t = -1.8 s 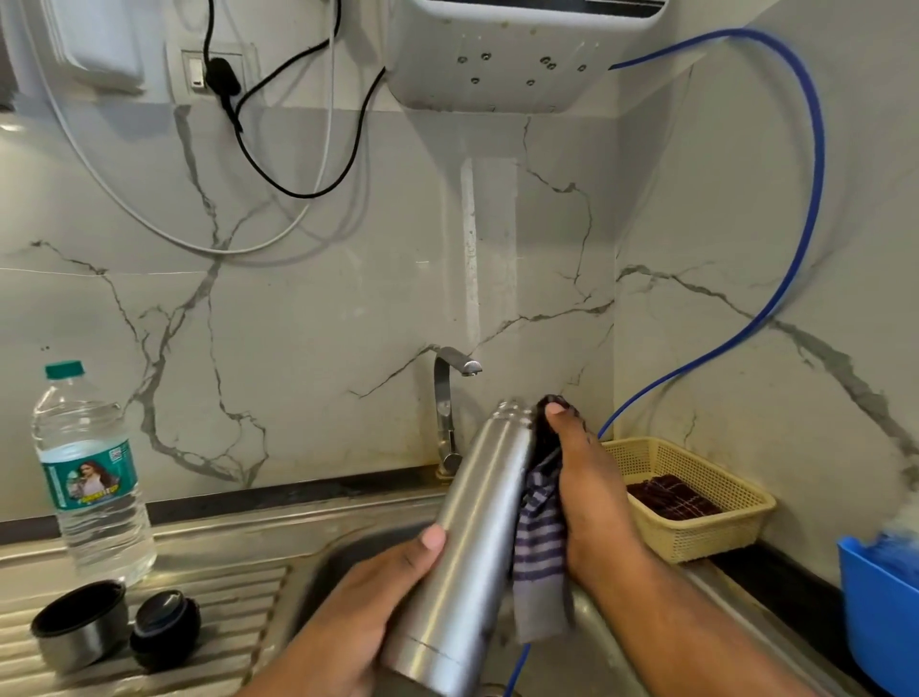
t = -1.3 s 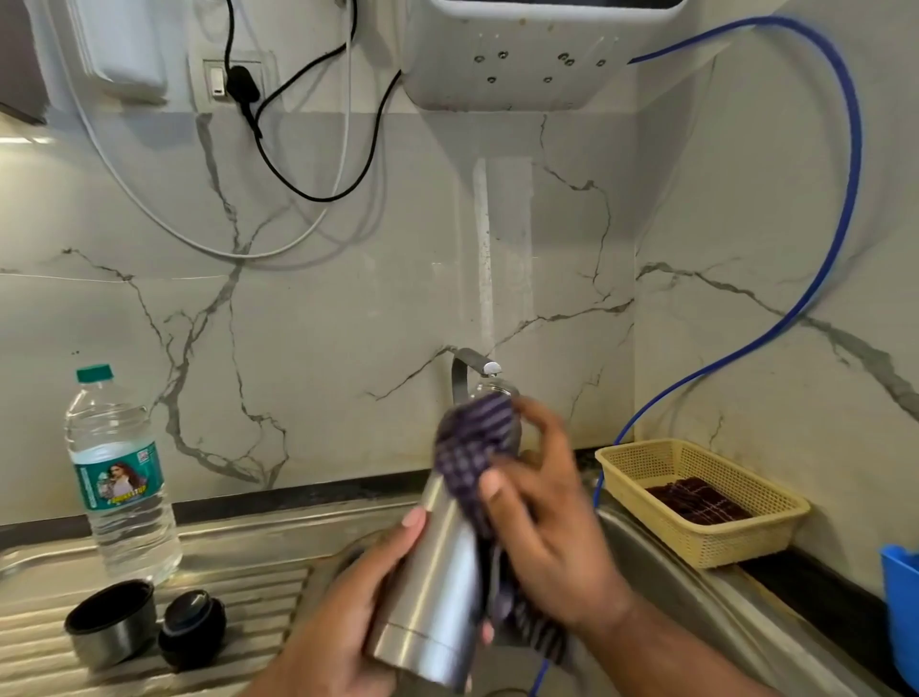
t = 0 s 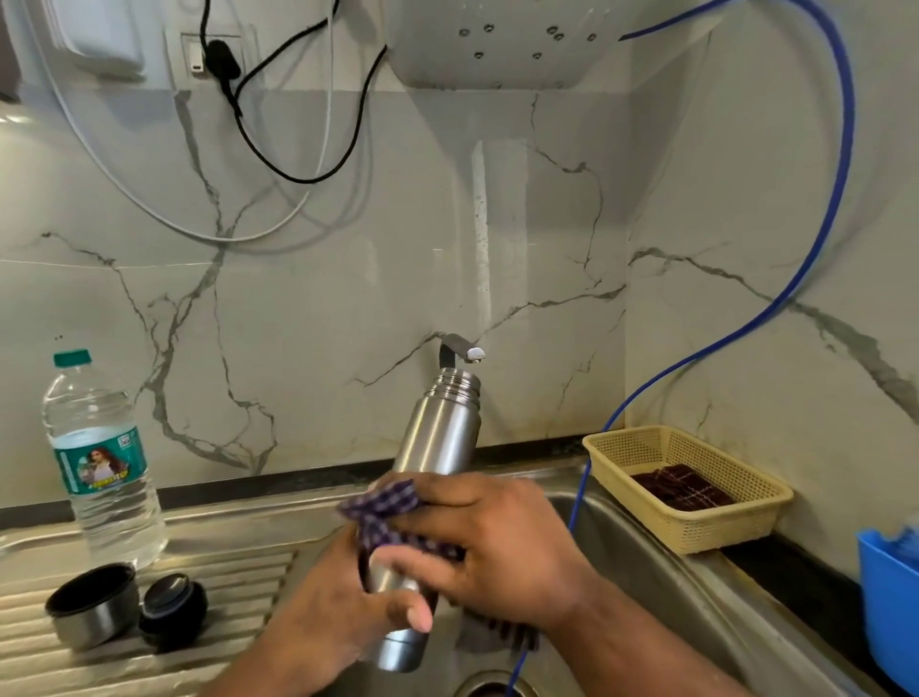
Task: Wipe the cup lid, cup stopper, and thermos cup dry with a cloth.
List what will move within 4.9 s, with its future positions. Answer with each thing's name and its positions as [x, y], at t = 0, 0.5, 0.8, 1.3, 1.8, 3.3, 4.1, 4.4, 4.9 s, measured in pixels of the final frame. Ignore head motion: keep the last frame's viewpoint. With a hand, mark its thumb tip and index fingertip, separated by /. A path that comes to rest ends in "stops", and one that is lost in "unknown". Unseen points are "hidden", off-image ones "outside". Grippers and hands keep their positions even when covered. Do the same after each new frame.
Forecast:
stainless steel thermos: [424, 510] [430, 518] [376, 484] [381, 501] [337, 514] [444, 576] [414, 511] [414, 515] [435, 520]
purple checked cloth: [395, 523] [481, 471] [388, 529] [415, 483] [354, 574] [555, 544] [510, 569] [593, 481] [674, 448]
left hand: [445, 640]/[448, 495] [464, 587]/[448, 495] [320, 450]/[434, 478] [360, 465]/[434, 497] [313, 479]/[382, 522] [457, 638]/[486, 583] [453, 544]/[390, 495] [442, 541]/[381, 513] [458, 549]/[398, 501]
right hand: [383, 543]/[377, 513] [454, 456]/[452, 416] [382, 549]/[366, 506] [397, 500]/[388, 469] [352, 609]/[319, 578] [500, 424]/[469, 424] [434, 475]/[451, 472] [540, 391]/[560, 399] [675, 427]/[679, 414]

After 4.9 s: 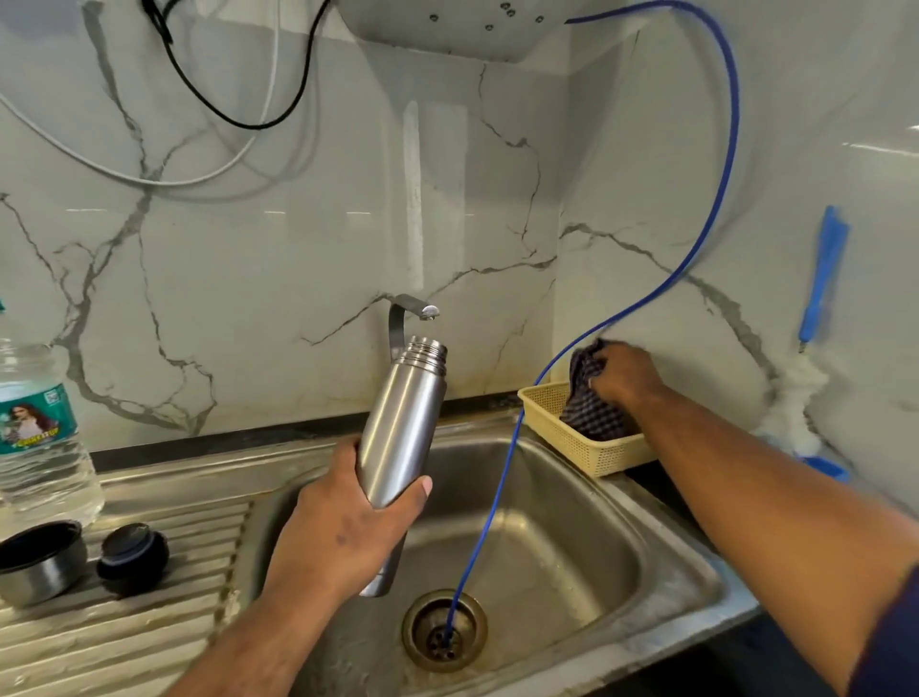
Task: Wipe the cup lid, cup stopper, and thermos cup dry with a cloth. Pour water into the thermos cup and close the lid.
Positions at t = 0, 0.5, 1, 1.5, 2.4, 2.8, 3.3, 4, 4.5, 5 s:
stainless steel thermos: [395, 460] [378, 452] [423, 502] [171, 484] [41, 647] [34, 620] stops
clear plastic water bottle with teal label: [32, 421] [32, 421] [32, 421] [32, 421] [32, 421] [32, 421] [22, 415] outside [396, 409] [412, 465]
teal bottle cap: outside outside outside outside outside outside outside outside [342, 244] [391, 323]
left hand: [428, 472]/[368, 439] [421, 473]/[360, 423] [458, 568]/[402, 460] [236, 505]/[141, 449] [123, 694]/[63, 569] outside [58, 408]/[20, 397] outside [437, 377]/[397, 361] [380, 310]/[407, 316]
right hand: [595, 377]/[598, 366] [422, 463]/[434, 433] [408, 529]/[427, 487] [424, 478]/[407, 472] [406, 512]/[384, 509] [281, 497]/[278, 485] [256, 557]/[242, 524] [330, 464]/[318, 428] [344, 463]/[386, 348] [391, 507]/[404, 433]

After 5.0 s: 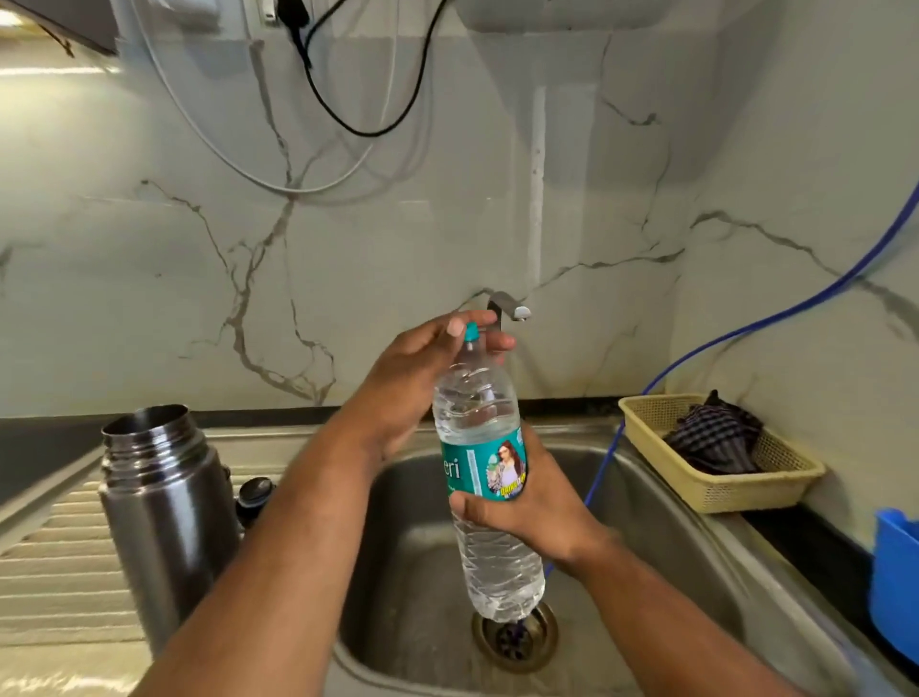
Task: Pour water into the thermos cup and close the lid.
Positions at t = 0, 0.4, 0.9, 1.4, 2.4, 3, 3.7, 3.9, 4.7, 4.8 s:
stainless steel thermos: [177, 546] [177, 546] [177, 546] [177, 546] [194, 566] [254, 499] [250, 498] [249, 499] [241, 503] [239, 502]
clear plastic water bottle with teal label: [485, 470] [472, 480] [474, 471] [472, 478] [473, 487] [454, 368] [458, 355] stops
teal bottle cap: [468, 332] [428, 355] [403, 302] outside [29, 693] stops
left hand: [457, 319]/[487, 324] [459, 330]/[442, 349] [435, 268]/[433, 276] outside [271, 536]/[209, 478] [312, 444]/[263, 427] [303, 446]/[254, 420] [303, 449]/[253, 418] [292, 452]/[250, 414] [289, 452]/[249, 415]
right hand: [458, 510]/[479, 438] [440, 517]/[469, 436] [441, 509]/[472, 425] [431, 523]/[463, 452] [426, 527]/[468, 434] [417, 419]/[434, 290] [435, 408]/[400, 282] [439, 404]/[402, 280] [434, 398]/[394, 281] [432, 398]/[392, 281]

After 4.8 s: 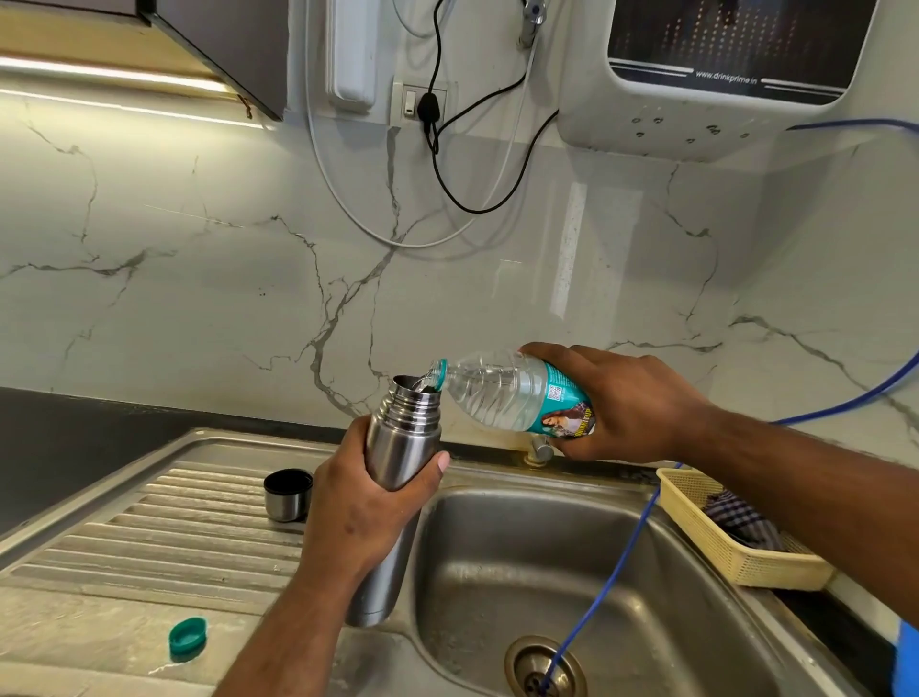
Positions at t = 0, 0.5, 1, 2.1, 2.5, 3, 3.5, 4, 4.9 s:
stainless steel thermos: [392, 497] [389, 497] [400, 498] [408, 496] [411, 500] stops
clear plastic water bottle with teal label: [560, 402] [557, 396] [565, 405] [582, 405] [577, 400] [582, 399] [583, 391] stops
left hand: [446, 462]/[401, 428] [441, 460]/[396, 429] [453, 471]/[406, 430] [461, 481]/[413, 431] [463, 483]/[415, 433] stops
right hand: [543, 438]/[523, 341] [544, 433]/[518, 337] [554, 441]/[525, 344] [564, 442]/[534, 344] [560, 438]/[536, 340] [568, 434]/[537, 340] [567, 431]/[538, 334] [573, 427]/[541, 332] [574, 424]/[541, 329]

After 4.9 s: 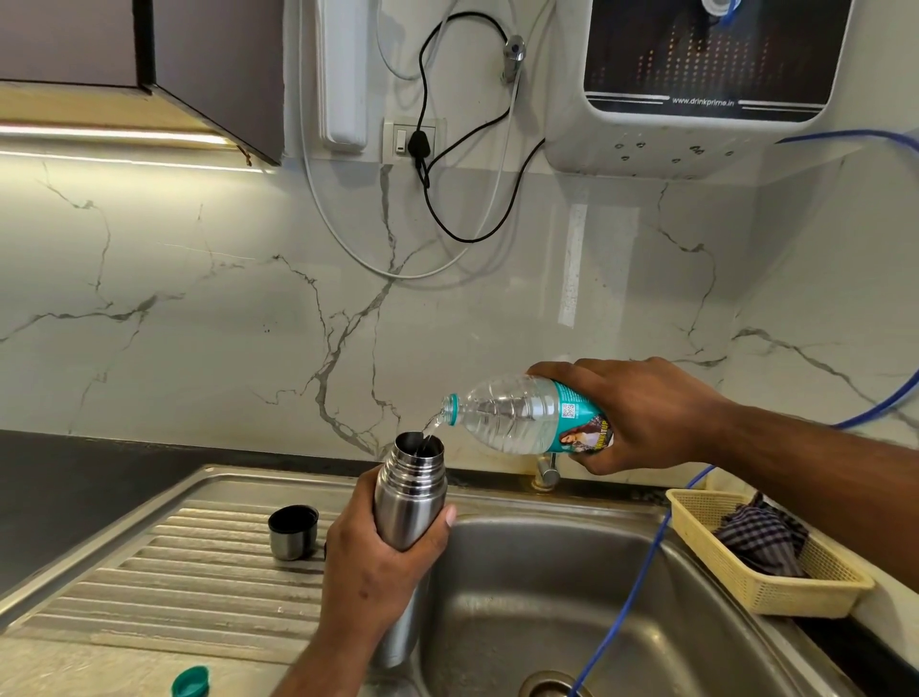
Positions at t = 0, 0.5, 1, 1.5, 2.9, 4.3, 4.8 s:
right hand: [566, 457]/[529, 362] [566, 448]/[527, 355] [563, 439]/[528, 349] [566, 434]/[531, 343] [557, 441]/[520, 351] [559, 452]/[518, 362] [557, 454]/[519, 362]

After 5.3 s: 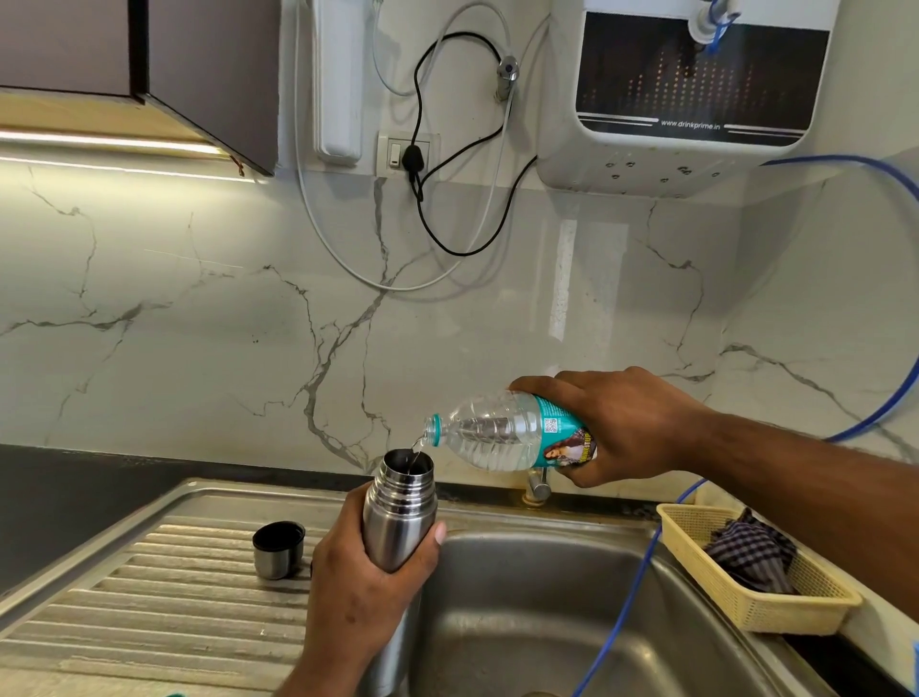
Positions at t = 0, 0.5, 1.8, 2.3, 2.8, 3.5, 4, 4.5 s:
stainless steel thermos: [393, 568] [393, 567] [393, 568] [381, 573] [306, 610] stops
clear plastic water bottle with teal label: [560, 434] [558, 437] [544, 459] [539, 485] [505, 531] [507, 565] [512, 568] [523, 571]
teal bottle cap: outside outside outside outside outside outside [169, 691] [466, 426]
left hand: [447, 536]/[402, 493] [446, 539]/[404, 492] [444, 539]/[403, 490] [431, 531]/[393, 507] [356, 561]/[318, 539] [240, 545]/[256, 545] outside/[199, 691] [499, 464]/[478, 419]
right hand: [550, 471]/[511, 377] [548, 471]/[509, 381] [533, 494]/[501, 399] [505, 519]/[542, 431] [462, 569]/[512, 485] [462, 601]/[510, 509] [470, 603]/[519, 511] [488, 605]/[526, 504]

